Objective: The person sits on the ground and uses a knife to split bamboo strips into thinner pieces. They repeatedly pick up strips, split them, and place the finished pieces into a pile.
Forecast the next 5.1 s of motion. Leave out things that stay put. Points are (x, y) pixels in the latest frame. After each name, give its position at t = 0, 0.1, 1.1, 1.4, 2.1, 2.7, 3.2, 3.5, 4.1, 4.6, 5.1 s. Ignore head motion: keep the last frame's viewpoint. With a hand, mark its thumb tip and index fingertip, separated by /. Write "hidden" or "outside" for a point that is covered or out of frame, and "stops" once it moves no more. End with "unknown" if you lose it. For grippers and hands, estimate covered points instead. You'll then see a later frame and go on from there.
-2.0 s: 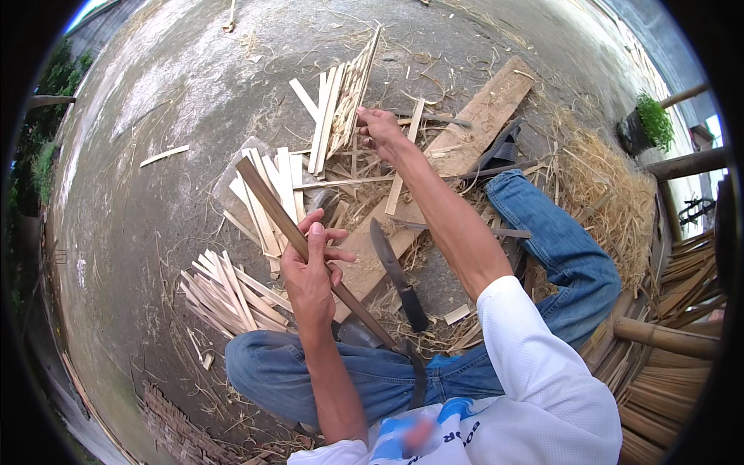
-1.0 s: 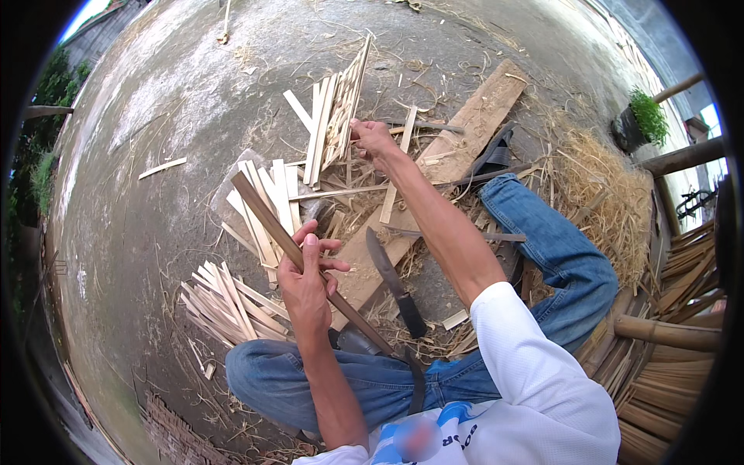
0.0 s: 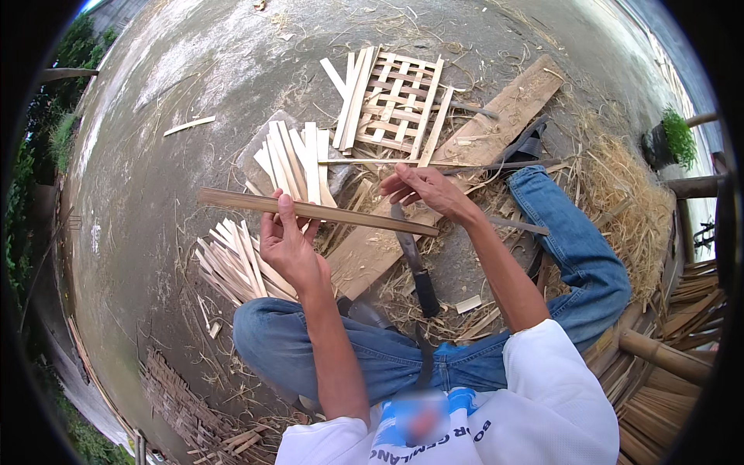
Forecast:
large black-handled knife: (413, 258) (413, 258) (413, 258) (411, 253) (394, 235) (352, 242) (337, 244) (349, 231) (385, 239) (356, 242) (404, 236)
flat bamboo strip: (320, 213) (319, 213) (356, 235) (290, 216) (349, 234) (353, 239) (345, 240) (343, 239) (342, 232) (342, 237) (349, 231)
left hand: (284, 198)/(283, 193) (284, 197)/(284, 192) (312, 185)/(311, 178) (257, 204)/(249, 187) (235, 241)/(274, 207) (257, 244)/(281, 264) (254, 237)/(278, 253) (246, 235)/(272, 253) (243, 232)/(268, 247) (248, 239)/(276, 251) (252, 229)/(284, 241)
right hand: (396, 170)/(387, 182) (391, 197)/(389, 209) (411, 250)/(405, 282) (408, 277)/(427, 262) (393, 258)/(395, 269) (362, 272)/(368, 271) (355, 268)/(366, 269) (362, 261)/(373, 270) (383, 254)/(390, 265) (369, 268)/(383, 270) (402, 241)/(407, 254)

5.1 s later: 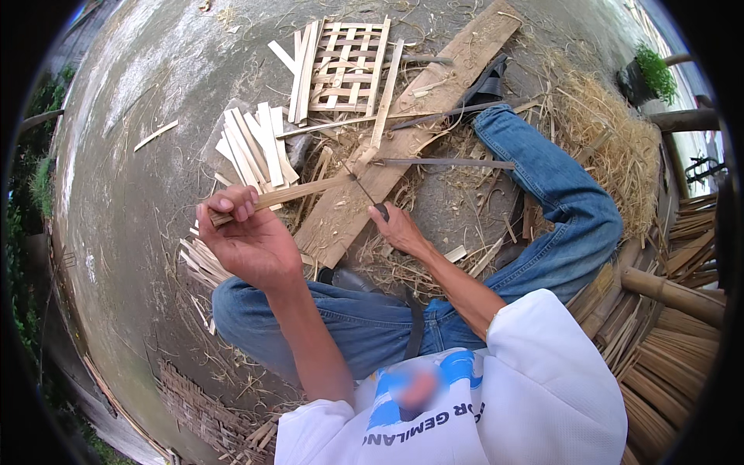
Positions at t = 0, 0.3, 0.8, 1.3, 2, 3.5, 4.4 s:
large black-handled knife: (370, 198) (356, 198) (374, 202) (364, 200) (417, 124) (410, 192) (381, 209)
flat bamboo strip: (286, 194) (285, 193) (278, 196) (275, 143) (386, 162) (270, 155) (279, 178)
left hand: (197, 212)/(226, 216) (197, 213)/(224, 214) (180, 219)/(207, 220) (319, 169)/(317, 162) (410, 229)/(414, 214) (230, 141)/(233, 126) (254, 176)/(245, 160)
right hand: (368, 202)/(377, 215) (370, 218)/(383, 226) (369, 215)/(382, 222) (362, 216)/(372, 229) (431, 155)/(436, 150) (399, 213)/(410, 216) (376, 219)/(382, 235)

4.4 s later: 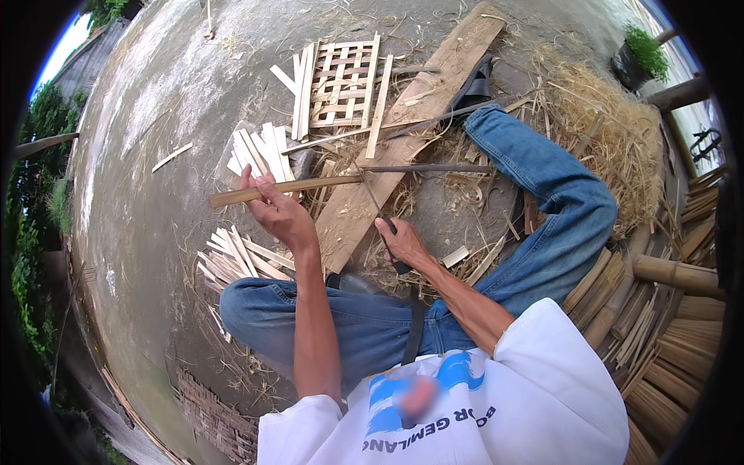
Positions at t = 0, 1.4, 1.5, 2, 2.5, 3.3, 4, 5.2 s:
large black-handled knife: (379, 209) (371, 210) (371, 210) (378, 208) (385, 197) (348, 200) (382, 205) (357, 199)
flat bamboo strip: (287, 186) (307, 98) stops
flat bamboo strip: (380, 106) (380, 96) (381, 93) (291, 189) (269, 180) (292, 179) (289, 175) (285, 177)
left hand: (258, 179)/(251, 166) (285, 155)/(278, 149) (295, 152)/(289, 147) (256, 160)/(262, 157) (246, 173)/(244, 161) (274, 179)/(256, 162) (272, 171)/(252, 154) (266, 172)/(275, 177)
right hand: (377, 220)/(386, 237) (377, 143)/(392, 141) (388, 143)/(398, 140) (376, 237)/(380, 213) (389, 225)/(402, 222) (356, 227)/(366, 234) (387, 220)/(394, 235) (361, 219)/(373, 234)

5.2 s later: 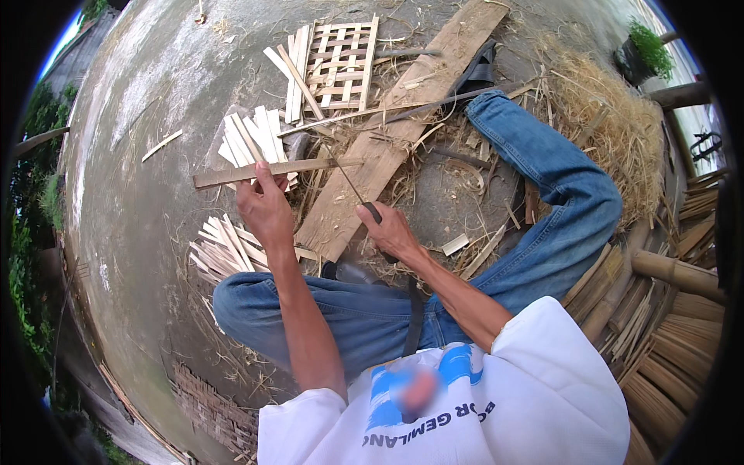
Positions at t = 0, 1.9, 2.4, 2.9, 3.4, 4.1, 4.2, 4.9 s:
large black-handled knife: (356, 191) (335, 190) (343, 195) (387, 193) (340, 193) (381, 195) (377, 195) (371, 192)
left hand: (259, 164)/(269, 168) (272, 150)/(279, 151) (272, 153)/(277, 155) (269, 149)/(268, 144) (258, 156)/(262, 148) (263, 156)/(268, 147) (262, 154)/(269, 143) (267, 146)/(279, 139)
right hand: (359, 210)/(371, 226) (347, 209)/(363, 217) (350, 209)/(366, 222) (386, 201)/(395, 221) (343, 211)/(356, 225) (373, 206)/(383, 221) (374, 207)/(384, 228) (373, 204)/(386, 216)

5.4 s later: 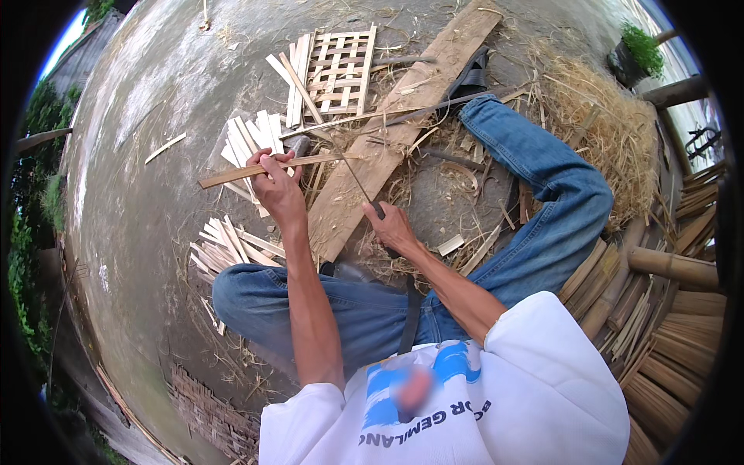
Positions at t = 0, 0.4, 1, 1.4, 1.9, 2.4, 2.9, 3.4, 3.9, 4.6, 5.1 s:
large black-handled knife: (364, 193) (379, 193) (399, 52) (280, 123) (369, 191) (338, 190) (330, 194) (362, 194) (319, 198) (375, 191) (359, 186)
flat bamboo strip: (279, 165) (281, 163) (390, 91) (308, 148) (280, 154) (290, 164) (286, 164) (286, 162) (287, 164) (284, 165) (287, 156)
left hand: (262, 157)/(272, 151) (260, 151)/(269, 143) (340, 147)/(347, 173) (295, 120)/(287, 116) (235, 151)/(244, 155) (235, 160)/(249, 163) (231, 164)/(245, 166) (232, 159)/(243, 160) (232, 170)/(233, 159) (231, 169)/(234, 159) (237, 147)/(249, 152)
right hand: (362, 204)/(374, 223) (377, 207)/(387, 225) (372, 89)/(381, 89) (313, 165)/(323, 134) (366, 209)/(374, 223) (341, 211)/(352, 216) (350, 215)/(360, 223) (372, 202)/(381, 217) (338, 219)/(352, 223) (379, 201)/(389, 211) (362, 201)/(372, 210)

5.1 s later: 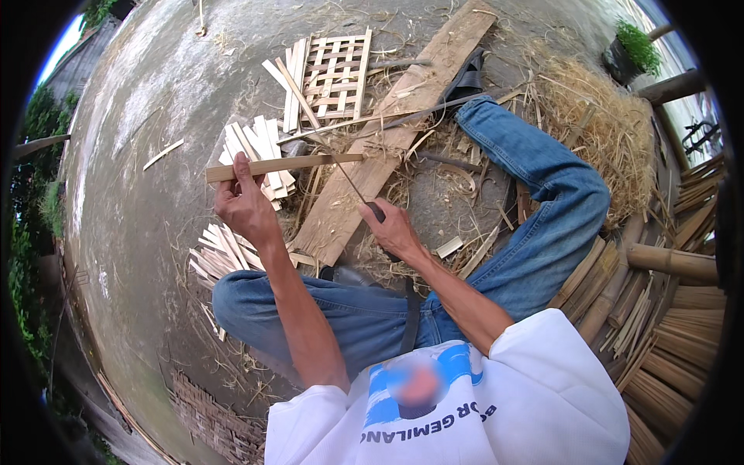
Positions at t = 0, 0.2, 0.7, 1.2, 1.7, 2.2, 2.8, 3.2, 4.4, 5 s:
large black-handled knife: (358, 192) (316, 194) (385, 192) (340, 201) (340, 201) (375, 194) (349, 198) (382, 196) (382, 194) (389, 194)
left hand: (236, 154)/(247, 159) (238, 159)/(247, 163) (236, 160)/(243, 156) (247, 163)/(235, 145) (247, 167)/(224, 159) (247, 161)/(226, 156) (250, 161)/(227, 146) (253, 162)/(227, 146) (247, 164)/(223, 149) (267, 145)/(264, 133)
right hand: (361, 207)/(371, 216) (328, 219)/(343, 222) (386, 199)/(392, 216) (345, 217)/(354, 234) (350, 219)/(365, 228) (376, 207)/(388, 223) (353, 213)/(368, 226) (378, 211)/(389, 224) (377, 203)/(388, 221) (387, 206)/(398, 219)

